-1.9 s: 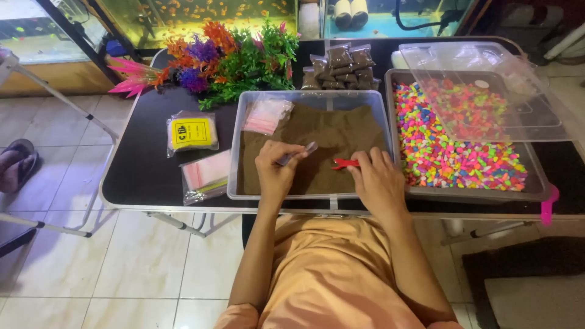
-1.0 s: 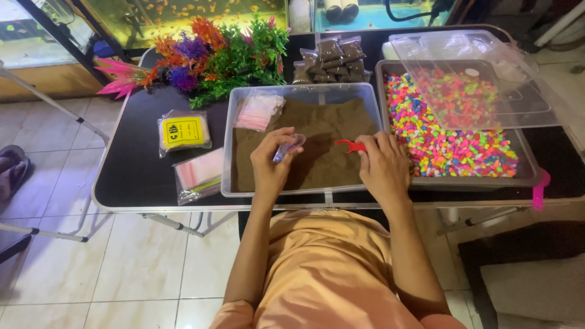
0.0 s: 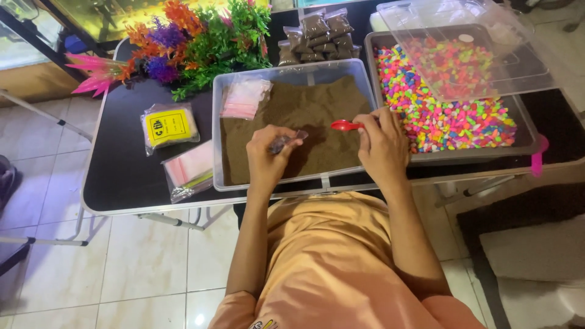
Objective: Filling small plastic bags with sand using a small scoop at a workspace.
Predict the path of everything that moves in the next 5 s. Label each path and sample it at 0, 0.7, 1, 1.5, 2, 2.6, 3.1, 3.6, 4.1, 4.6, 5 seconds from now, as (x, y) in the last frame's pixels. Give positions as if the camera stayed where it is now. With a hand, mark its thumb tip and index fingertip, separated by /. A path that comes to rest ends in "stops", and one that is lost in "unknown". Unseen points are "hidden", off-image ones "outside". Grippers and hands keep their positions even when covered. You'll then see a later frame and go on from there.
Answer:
small red plastic scoop: (347, 125) (351, 120) (351, 122) (360, 134) (327, 136) (314, 130) (295, 133) (321, 121) (349, 141) (315, 133) (315, 126)
left hand: (302, 141)/(295, 136) (301, 140)/(300, 135) (302, 142)/(299, 136) (299, 140)/(297, 128) (302, 142)/(298, 129) (299, 143)/(293, 126) (296, 147)/(292, 125) (292, 138)/(285, 121) stops
right hand: (362, 129)/(356, 125) (362, 128)/(360, 117) (359, 130)/(358, 118) (368, 141)/(367, 132) (332, 143)/(329, 135) (323, 136)/(320, 128) (304, 132)/(299, 132) (331, 126)/(325, 118) (356, 144)/(355, 139) (324, 138)/(320, 130) (326, 131)/(322, 123)

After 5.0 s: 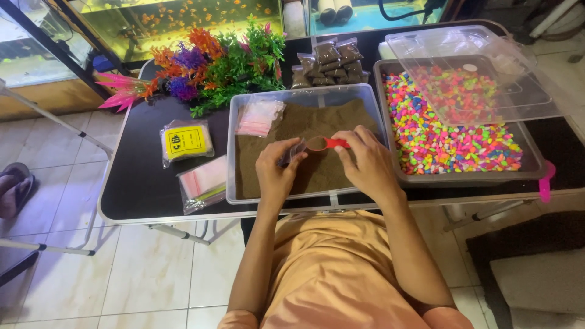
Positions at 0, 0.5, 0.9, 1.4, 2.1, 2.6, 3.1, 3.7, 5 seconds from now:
small red plastic scoop: (327, 143) (318, 150) (307, 151) (322, 140) (353, 150) (342, 151) (342, 146) (324, 147) (319, 136)
left hand: (307, 154)/(299, 140) (309, 161)/(305, 143) (309, 161)/(301, 139) (304, 154)/(298, 137) (304, 150)/(294, 149) (301, 148)/(286, 141) (305, 154)/(284, 142) (316, 162)/(294, 134) (304, 152)/(298, 136)
right hand: (337, 148)/(334, 140) (326, 154)/(322, 147) (312, 154)/(308, 149) (330, 147)/(327, 138) (356, 155)/(351, 151) (345, 154)/(342, 149) (347, 152)/(345, 145) (335, 150)/(330, 144) (332, 142)/(327, 136)

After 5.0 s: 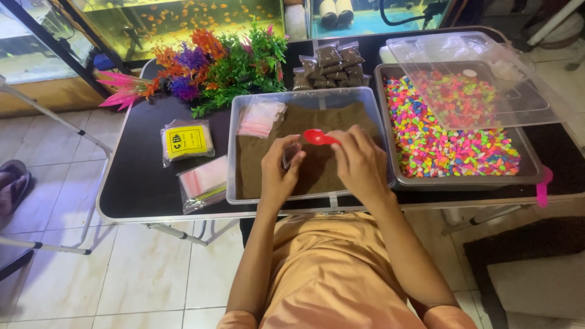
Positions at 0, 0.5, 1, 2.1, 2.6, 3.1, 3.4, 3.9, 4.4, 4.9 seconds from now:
small red plastic scoop: (321, 138) (335, 154) (333, 149) (313, 159) (299, 154) (354, 141) (329, 155) (327, 143) (321, 144) (300, 155)
left hand: (305, 153)/(300, 137) (302, 151)/(297, 138) (301, 150)/(296, 135) (304, 162)/(307, 148) (305, 159)/(301, 145) (305, 152)/(294, 146) (305, 150)/(294, 144) (305, 151)/(295, 144) (307, 155)/(295, 147) (311, 164)/(304, 149)
right hand: (333, 144)/(329, 138) (336, 159)/(336, 154) (338, 154)/(337, 150) (320, 163)/(317, 156) (314, 158)/(308, 157) (360, 148)/(362, 141) (330, 160)/(329, 154) (333, 150)/(332, 143) (329, 150)/(327, 144) (309, 158)/(307, 159)

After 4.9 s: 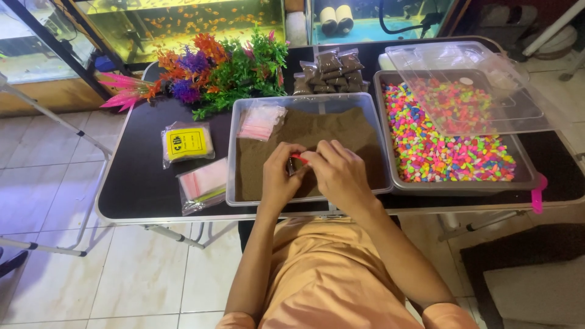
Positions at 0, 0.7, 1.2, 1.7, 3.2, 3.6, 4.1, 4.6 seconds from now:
small red plastic scoop: (301, 158) (334, 148) (321, 154) (324, 145) (340, 143) (323, 156) (322, 148) (314, 149)
left hand: (311, 167)/(305, 152) (306, 156)/(295, 146) (306, 155)/(296, 147) (306, 156)/(296, 148) (303, 156)/(291, 144) stops
right hand: (309, 160)/(307, 161) (339, 154)/(338, 148) (326, 158)/(322, 152) (330, 151)/(327, 143) (344, 150)/(345, 144) (323, 161)/(320, 155) (329, 153)/(325, 146) (322, 154)/(318, 146)

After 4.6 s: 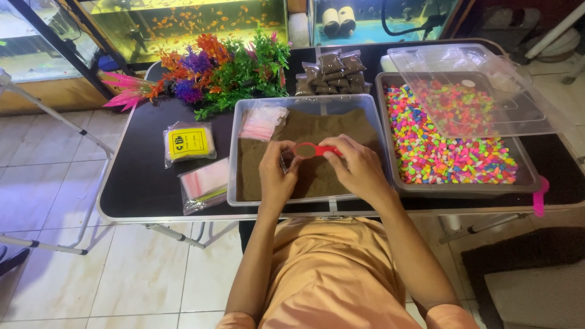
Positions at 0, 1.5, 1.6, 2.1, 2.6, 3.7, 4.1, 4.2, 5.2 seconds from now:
small red plastic scoop: (316, 150) (320, 157) (320, 156) (321, 149) (309, 157) (328, 153) (327, 148) (327, 147) (306, 155)
right hand: (324, 155)/(320, 147) (326, 160)/(320, 155) (325, 159)/(320, 153) (329, 152)/(324, 146) (317, 158)/(315, 154) (329, 156)/(327, 152) (330, 154)/(324, 146) (331, 153)/(324, 145) (313, 158)/(309, 153)

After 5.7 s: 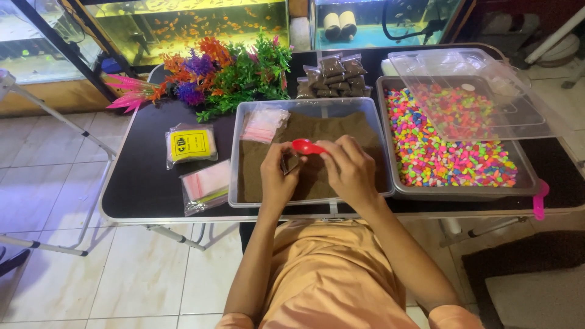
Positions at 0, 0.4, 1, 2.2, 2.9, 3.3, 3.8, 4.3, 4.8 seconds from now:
small red plastic scoop: (310, 147) (341, 148) (340, 147) (354, 178) (338, 164) (355, 139) (340, 132) (335, 129) (340, 155)
small clear zip bag: (290, 162) (280, 150) (294, 101) (320, 132) (319, 133) (321, 133) (323, 134) (325, 135) (309, 120)
left hand: (307, 159)/(296, 150) (299, 148)/(289, 137) (286, 90)/(296, 84) (321, 139)/(329, 110) (323, 149)/(329, 120) (326, 150)/(330, 116) (329, 151)/(333, 116) (329, 150)/(331, 114) (321, 132)/(314, 103)
right hand: (322, 153)/(317, 144) (348, 156)/(348, 147) (348, 155)/(348, 147) (357, 183)/(359, 177) (343, 170)/(341, 162) (361, 145)/(359, 138) (345, 136)/(343, 129) (348, 133)/(341, 129) (350, 161)/(346, 155)

